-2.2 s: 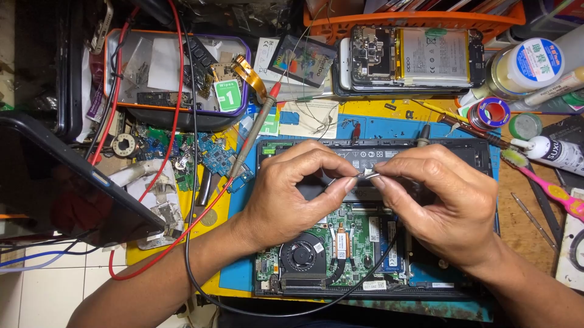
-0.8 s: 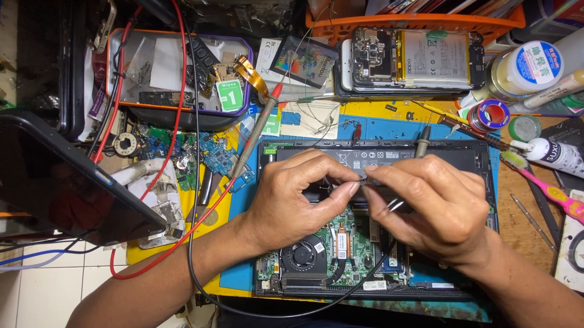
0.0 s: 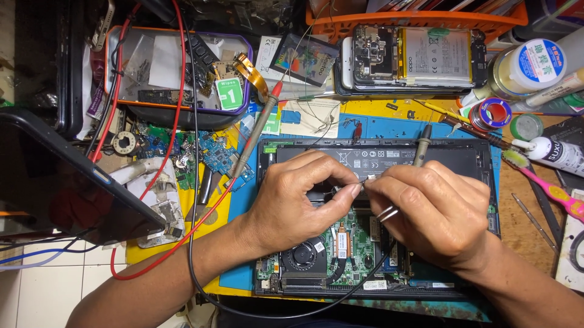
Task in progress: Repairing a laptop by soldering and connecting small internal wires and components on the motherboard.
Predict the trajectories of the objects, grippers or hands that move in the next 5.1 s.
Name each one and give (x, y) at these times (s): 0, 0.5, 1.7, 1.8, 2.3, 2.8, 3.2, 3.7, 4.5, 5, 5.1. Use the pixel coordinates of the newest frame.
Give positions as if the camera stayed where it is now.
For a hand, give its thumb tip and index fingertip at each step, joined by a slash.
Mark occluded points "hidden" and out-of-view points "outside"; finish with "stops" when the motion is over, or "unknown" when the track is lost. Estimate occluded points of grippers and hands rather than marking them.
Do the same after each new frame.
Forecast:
small wire harness with white connector: (364, 182) (368, 194) (350, 160) (349, 158) (354, 168) (355, 174) (354, 174) (352, 172) (355, 169) (359, 176) (360, 177)
metal tweezers: (388, 213) (387, 245) (447, 169) (413, 178) (404, 185) (406, 187) (405, 185) (406, 185) (407, 184) (407, 178) (406, 179)
left hand: (355, 186)/(351, 187) (359, 199)/(358, 199) (350, 180)/(350, 167) (350, 175)/(349, 167) (345, 174)/(348, 166) (350, 177)/(350, 175) (350, 183)/(351, 173) (348, 179)/(349, 174) (347, 176)/(348, 168) (352, 180)/(355, 178) (353, 179)/(355, 179)
right hand: (371, 189)/(376, 180) (384, 211)/(377, 199) (391, 169)/(404, 161) (359, 200)/(372, 164) (365, 179)/(367, 170) (364, 182)/(369, 177) (363, 181)/(369, 179) (362, 185)/(365, 179) (362, 185)/(370, 185) (367, 182)/(369, 179) (365, 184)/(369, 179)

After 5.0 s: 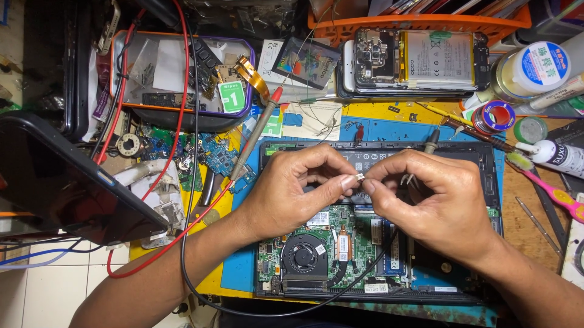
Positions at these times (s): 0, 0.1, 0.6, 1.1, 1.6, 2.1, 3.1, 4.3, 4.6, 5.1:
metal tweezers: (407, 180) (406, 182) (402, 184) (403, 180) (405, 181) (408, 180) (411, 176) (405, 172) (409, 171) (413, 170)
left hand: (352, 182)/(356, 180) (353, 181)/(356, 181) (354, 184)/(354, 185) (352, 185)/(354, 183) (351, 181)/(354, 184) (354, 187)/(354, 178) (355, 189)/(354, 189) (353, 191)/(350, 196) (354, 190)/(350, 193) (357, 194)/(357, 190)
right hand: (367, 185)/(370, 181) (366, 187)/(370, 181) (367, 187)/(372, 188) (369, 186)/(373, 189) (369, 185)/(372, 188) (368, 182)/(371, 186) (369, 182)/(368, 180) (367, 181)/(369, 193) (370, 179)/(370, 189) (373, 176)/(372, 185)

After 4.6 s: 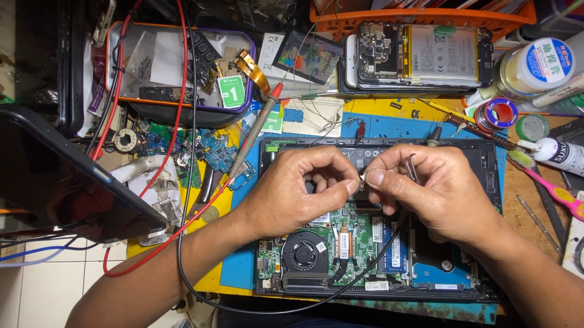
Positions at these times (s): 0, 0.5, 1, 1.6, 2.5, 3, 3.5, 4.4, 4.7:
small wire harness with white connector: (361, 180) (364, 178) (365, 174) (369, 170) (365, 205) (373, 208) (370, 190) (314, 97) (265, 88)
metal tweezers: (411, 168) (416, 166) (417, 169) (424, 167) hidden hidden hidden hidden (539, 218)
left hand: (355, 186)/(352, 189) (358, 190)/(358, 186) (358, 185)/(358, 182) (350, 178)/(363, 175) (360, 216)/(363, 199) (366, 213)/(366, 199) (362, 197)/(364, 182) (307, 113)/(302, 94) (245, 106)/(250, 87)
right hand: (371, 175)/(371, 186) (374, 172)/(373, 181) (374, 174)/(370, 173) (381, 167)/(379, 172) unknown

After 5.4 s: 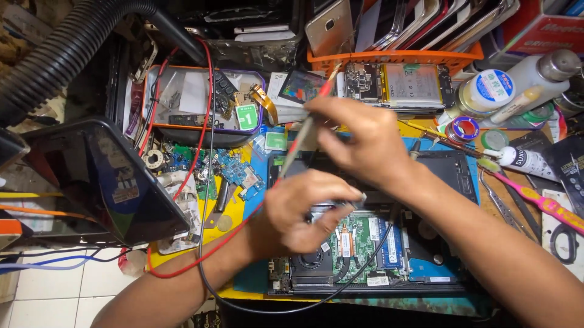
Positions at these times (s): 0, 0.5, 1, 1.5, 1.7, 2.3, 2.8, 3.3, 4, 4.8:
small wire harness with white connector: (354, 201) (335, 161) (322, 131) (327, 136) (332, 137) (341, 150) (335, 140) (328, 136) (345, 151) (349, 155)
red-tipped multimeter probe: (307, 126) (384, 110) (330, 190) (318, 193) (313, 185) (308, 193) (300, 188) (292, 180) (298, 186) (299, 189)
black-tipped multimeter probe: (413, 153) (413, 153) (413, 153) (413, 153) (413, 153) (400, 192) (432, 171) (405, 149) (384, 212) (382, 211)
left hand: (350, 210)/(355, 196) (334, 169)/(339, 149) (314, 135)/(316, 122) (317, 138)/(321, 132) (314, 134)/(320, 132) (323, 145)/(325, 148) (316, 138)/(317, 138) (303, 130)/(306, 130) (321, 150)/(326, 144) (324, 155)/(329, 148)
right hand: (317, 124)/(305, 109) (412, 80)/(424, 64) (329, 177)/(326, 146) (316, 184)/(326, 164) (319, 193)/(321, 165) (419, 180)/(404, 169) (405, 161)/(408, 134) (403, 140)/(425, 128) (375, 187)/(350, 157) (372, 190)/(352, 162)

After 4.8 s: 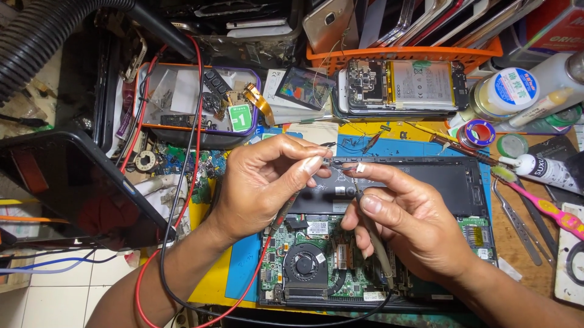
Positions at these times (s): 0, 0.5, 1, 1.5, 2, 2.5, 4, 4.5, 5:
small wire harness with white connector: (343, 166) (344, 167) (345, 167) (344, 166) (345, 167) (345, 169) (339, 194) (330, 191) (331, 191)
red-tipped multimeter probe: (287, 203) (284, 206) (283, 210) (280, 215) (280, 217) (277, 219) hidden hidden (299, 185)
black-tipped multimeter probe: (374, 233) (374, 233) (376, 231) (372, 232) (372, 233) (373, 232) (374, 273) (388, 276) (403, 242)
left hand: (315, 167)/(321, 159) (316, 167)/(319, 161) (317, 168)/(322, 162) (317, 167)/(322, 163) (317, 167)/(322, 164) (315, 168)/(321, 164) (323, 185)/(327, 184) (319, 182)/(325, 184) (319, 183)/(318, 188)
right hand: (368, 205)/(348, 172) (368, 203)/(351, 174) (369, 200)/(355, 172) (369, 200)/(352, 171) (368, 200)/(352, 172) (368, 201)/(354, 174) (363, 232)/(367, 198) (378, 236)/(390, 201) (362, 223)/(364, 216)

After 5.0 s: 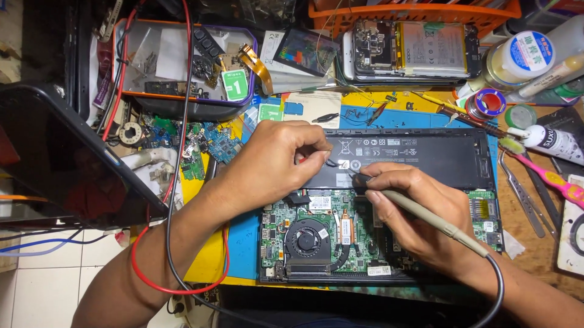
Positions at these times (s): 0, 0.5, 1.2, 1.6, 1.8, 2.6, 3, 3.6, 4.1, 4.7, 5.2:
small wire harness with white connector: (336, 163) (334, 164) (334, 164) (334, 164) (333, 164) (334, 164) (334, 164) (349, 160) (350, 164) (364, 159) (364, 160)
black-tipped multimeter probe: (422, 212) (419, 211) (418, 208) (415, 206) (415, 207) (418, 207) (420, 220) (387, 209) (392, 213) (416, 210) (416, 212)
left hand: (324, 155)/(322, 160) (323, 154)/(323, 160) (323, 154)/(323, 160) (322, 154)/(322, 160) (322, 154)/(322, 160) (320, 154)/(322, 161) (322, 152)/(323, 159) (339, 161)/(350, 152) (343, 176)/(358, 154) (343, 169)/(334, 168) (334, 166)/(343, 173)
right hand: (371, 196)/(373, 189) (367, 193)/(371, 186) (366, 193)/(369, 185) (365, 191)/(366, 184) (365, 192)/(366, 184) (366, 190)/(368, 183) (377, 190)/(375, 182) (354, 170)/(359, 163) (358, 172)/(367, 170) (370, 173)/(380, 171) (373, 170)/(383, 169)

